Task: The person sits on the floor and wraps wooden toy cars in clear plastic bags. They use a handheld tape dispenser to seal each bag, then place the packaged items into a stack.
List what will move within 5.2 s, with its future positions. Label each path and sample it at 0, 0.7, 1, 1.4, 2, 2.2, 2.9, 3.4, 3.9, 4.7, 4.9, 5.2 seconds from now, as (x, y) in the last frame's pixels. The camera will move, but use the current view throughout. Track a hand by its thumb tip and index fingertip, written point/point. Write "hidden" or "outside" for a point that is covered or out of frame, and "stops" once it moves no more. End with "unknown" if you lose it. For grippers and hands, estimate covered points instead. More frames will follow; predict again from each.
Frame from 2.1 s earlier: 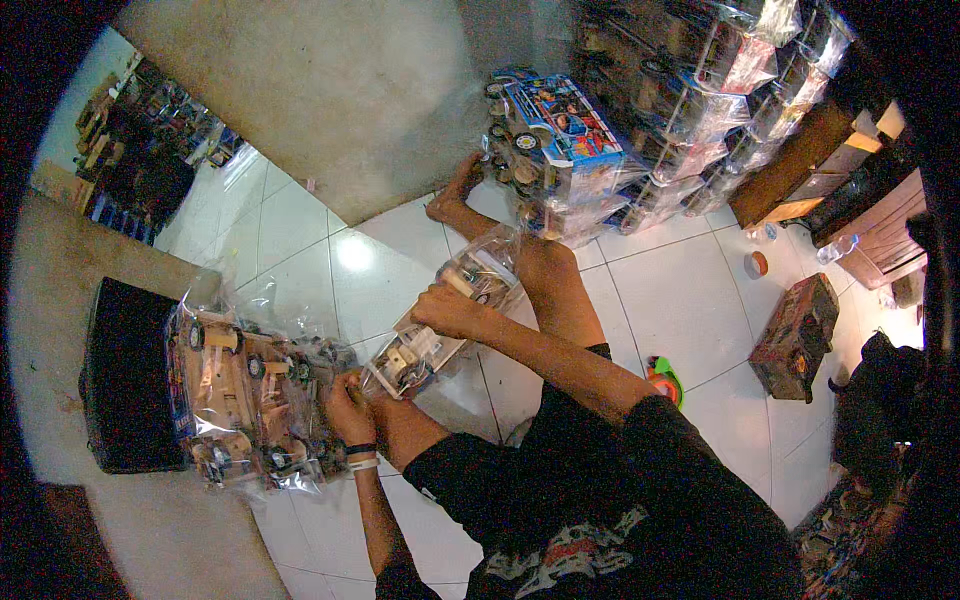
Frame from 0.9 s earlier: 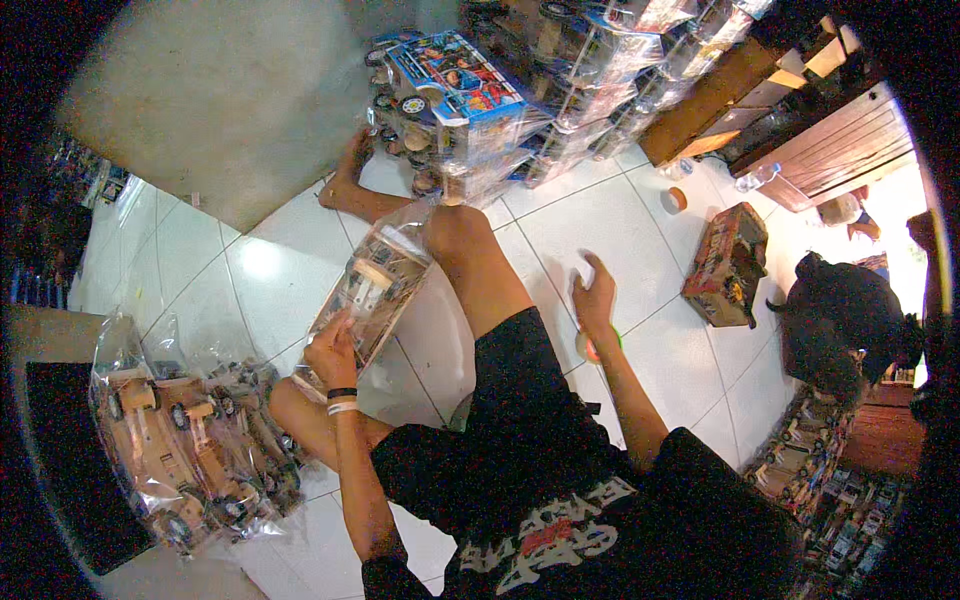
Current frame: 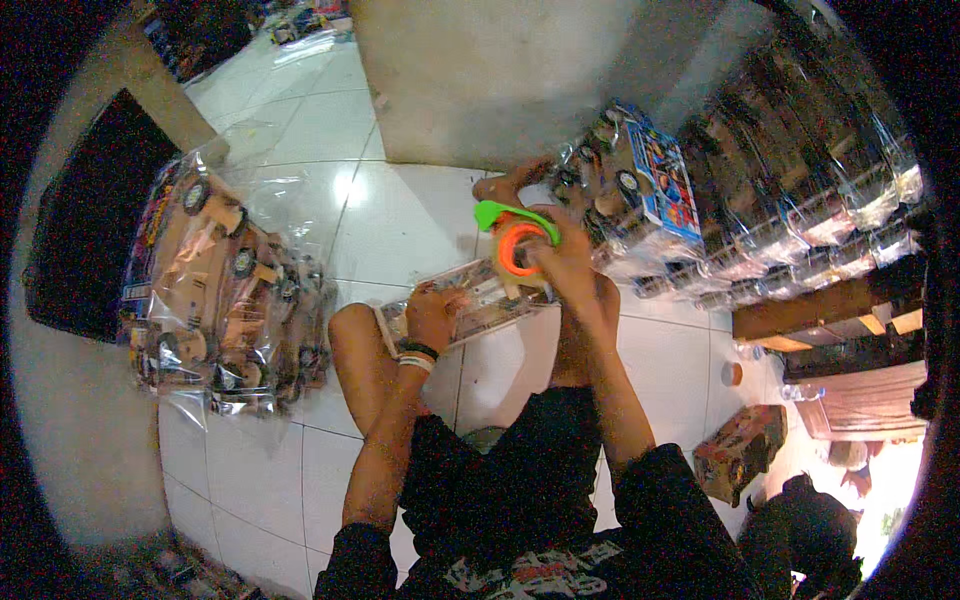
wooden toy truck in clear plastic bag: (468, 304) (466, 302) (470, 295) (467, 296) (467, 299) (463, 299) (484, 291) (459, 252) (486, 344) (502, 331) (507, 303) (495, 332)
green and orange tape dispenser: (519, 243) (464, 251) (491, 344) (500, 379) (500, 380) (495, 377) (628, 406) (615, 420) stops
left hand: (455, 302)/(462, 294) (462, 294)/(465, 294) (454, 290)/(459, 289) (458, 290)/(451, 290) (452, 349)/(489, 331) (448, 347)/(485, 339) (473, 329)/(475, 254) (445, 299)/(421, 208) (526, 461)/(411, 404) (617, 499)/(607, 484) (578, 477)/(567, 445) (485, 273)/(475, 258)
right hand: (535, 243)/(533, 212) (450, 243)/(454, 225) (495, 358)/(491, 330) (498, 412)/(494, 367) (493, 410)/(490, 372) (486, 398)/(482, 365) (634, 412)/(635, 406) (596, 371)/(628, 360) (561, 311)/(539, 272) (538, 463)/(502, 424) (557, 467)/(526, 438) (410, 305)/(423, 286)

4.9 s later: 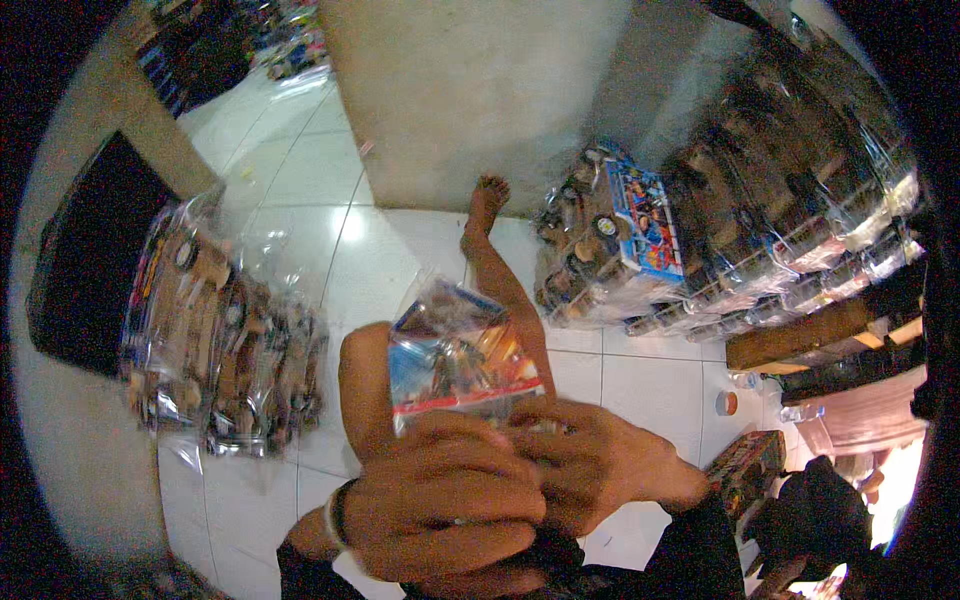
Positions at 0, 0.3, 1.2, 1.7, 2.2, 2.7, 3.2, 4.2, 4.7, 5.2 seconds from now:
wooden toy truck in clear plastic bag: (462, 375) (436, 397) (451, 391) (465, 408) (499, 417) (493, 409) (477, 396) (432, 378) (430, 363) (437, 402)
green and orange tape dispenser: (602, 461) (602, 461) (602, 461) (606, 432) (289, 350) (376, 331) (322, 307) (533, 488) (599, 424) (597, 458)
left hand: (521, 541)/(511, 513) (447, 341)/(440, 324) (434, 345)/(437, 338) (430, 319)/(461, 344) (451, 300)/(484, 276) (423, 307)/(445, 270) (434, 290)/(462, 322) (509, 408)/(493, 363) (526, 409)/(508, 384) (432, 215)/(397, 170)
right hand: (517, 523)/(486, 497) (379, 371)/(392, 351) (603, 405)/(621, 405) (615, 430)/(618, 432) (470, 300)/(441, 251) (404, 312)/(361, 321) (607, 335)/(572, 300) (593, 364)/(550, 355) (605, 415)/(603, 393) (601, 395)/(610, 381)

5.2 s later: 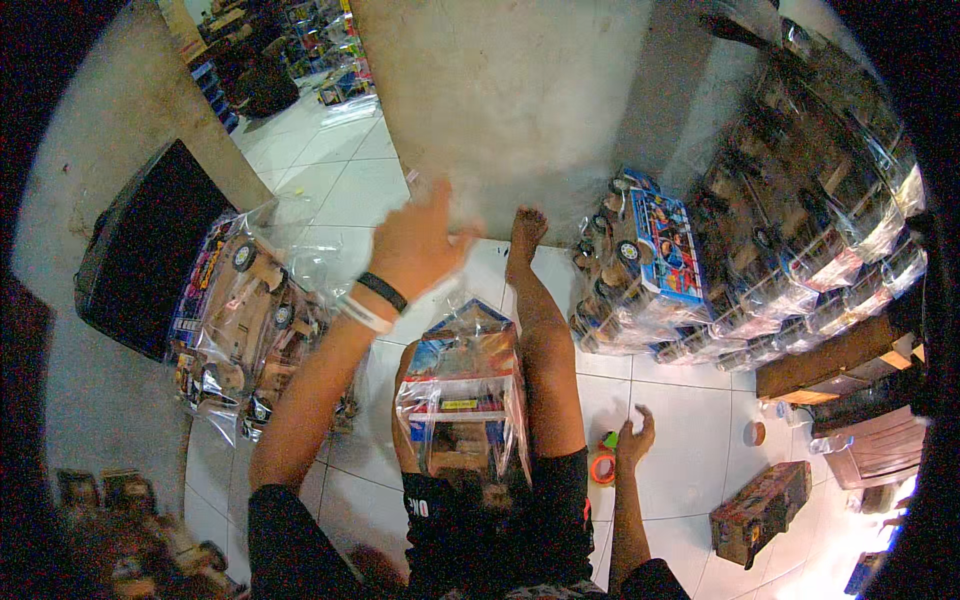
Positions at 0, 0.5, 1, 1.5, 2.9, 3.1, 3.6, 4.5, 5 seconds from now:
wooden toy truck in clear plastic bag: (462, 405) (466, 402) (471, 404) (471, 406) (481, 416) (483, 417) (486, 401) (512, 410) (488, 397)
green and orange tape dispenser: (605, 462) (605, 462) (605, 462) (605, 462) hidden hidden (613, 459) (378, 360) (534, 323)
left hand: (467, 237)/(438, 195) (470, 264)/(472, 245) (477, 347)/(448, 327) (466, 365)/(455, 349) (501, 416)/(484, 349) (506, 428)/(485, 341) (550, 464)/(504, 366) (583, 455)/(528, 357) (536, 443)/(485, 361)
right hand: (627, 420)/(637, 407) (463, 293)/(450, 286) (459, 278)/(454, 277) (459, 287)/(452, 285) (511, 360)/(499, 335) (548, 372)/(539, 356) (611, 463)/(624, 466) (397, 337)/(372, 341) (593, 311)/(567, 293)

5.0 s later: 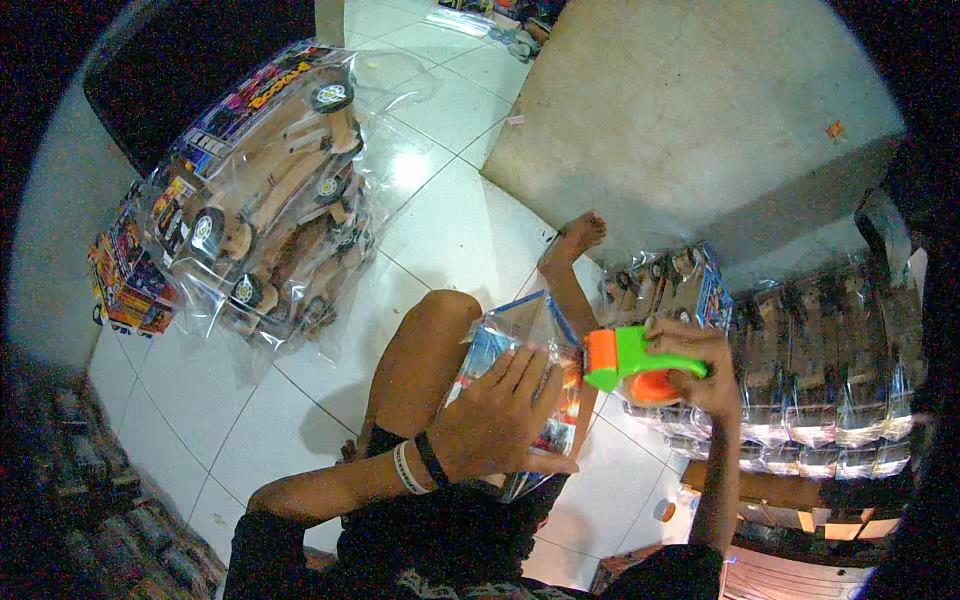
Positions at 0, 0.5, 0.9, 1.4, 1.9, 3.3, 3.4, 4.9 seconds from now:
wooden toy truck in clear plastic bag: (518, 390) (521, 381) (506, 384) (525, 409) (573, 459) (480, 410) (481, 410) (482, 402)
green and orange tape dispenser: (642, 364) (646, 390) (647, 445) (551, 490) hidden (583, 506) stops
left hand: (567, 464)/(552, 363) (567, 433)/(563, 360) (575, 415)/(577, 372) (520, 334)/(524, 288) (636, 498)/(669, 456) (542, 345)/(542, 345) (543, 360)/(546, 360) (530, 411)/(554, 353)
right hand: (666, 369)/(655, 341) (670, 396)/(647, 372) (642, 439)/(632, 430) (553, 492)/(566, 485) (637, 522)/(676, 468) (541, 415)/(540, 398) (546, 414)/(546, 398) (530, 404)/(535, 386)

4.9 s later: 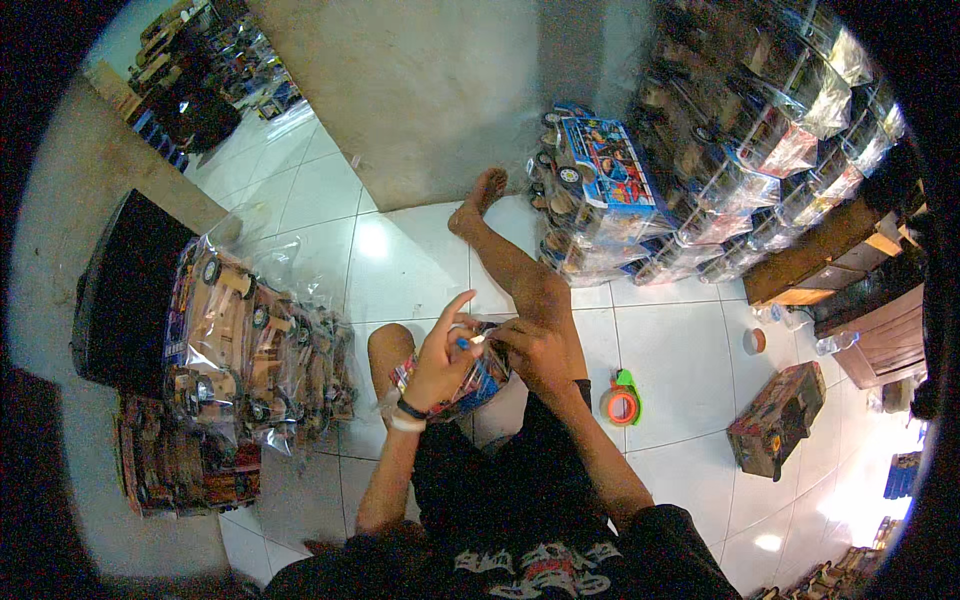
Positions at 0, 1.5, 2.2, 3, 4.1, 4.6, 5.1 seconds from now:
left hand: (488, 352)/(470, 295) (479, 336)/(464, 337) (492, 349)/(479, 340) (475, 362)/(476, 356) (471, 378)/(474, 361) (468, 365)/(470, 361) (483, 400)/(481, 363)
right hand: (505, 345)/(496, 329) (494, 353)/(492, 336) (504, 347)/(499, 341) (492, 354)/(492, 342) (490, 368)/(489, 351) (486, 377)/(479, 349) (487, 363)/(485, 342)

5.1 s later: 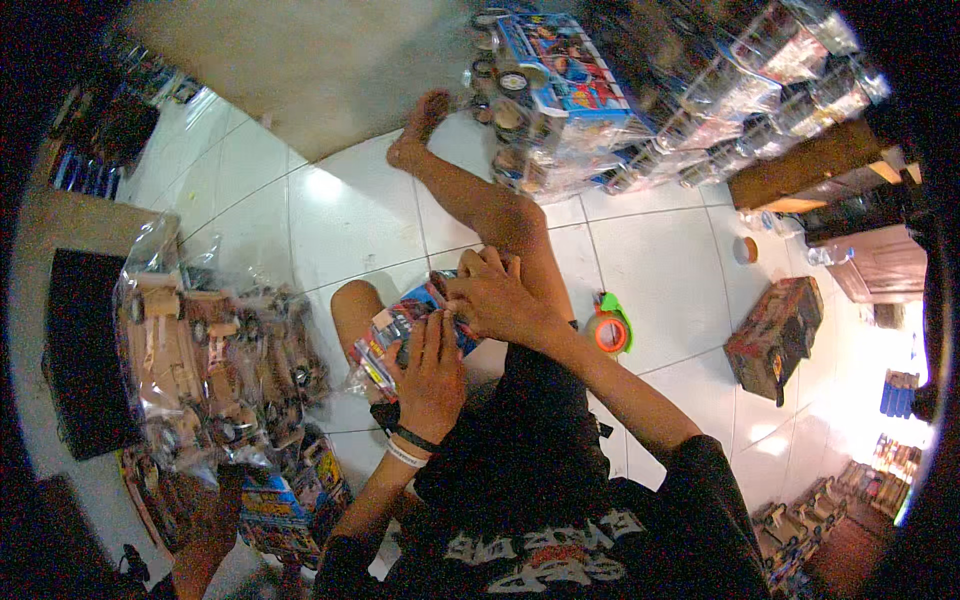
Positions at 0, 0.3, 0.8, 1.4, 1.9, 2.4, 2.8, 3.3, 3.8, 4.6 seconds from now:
wooden toy truck in clear plastic bag: (420, 330) (432, 320) (434, 313) (432, 315) (444, 308) (434, 315) stops
green and orange tape dispenser: (609, 325) (609, 325) (601, 325) (657, 237) (444, 211) (422, 245) (428, 253) (486, 326) (528, 393) (610, 356)
left hand: (456, 358)/(445, 317) (444, 353)/(436, 313) (454, 354)/(446, 312) (483, 330)/(465, 292) (458, 340)/(457, 291) (457, 333)/(456, 291) (458, 336)/(458, 294) (453, 339)/(448, 308) (463, 352)/(487, 320) (490, 370)/(493, 331)
right hand: (452, 313)/(446, 289) (577, 280)/(585, 263) (598, 340)/(617, 336) (665, 239)/(663, 227) (450, 201)/(454, 176) (418, 220)/(413, 221) (397, 235)/(406, 219) (501, 346)/(478, 306) (537, 427)/(523, 383) (644, 357)/(622, 306)

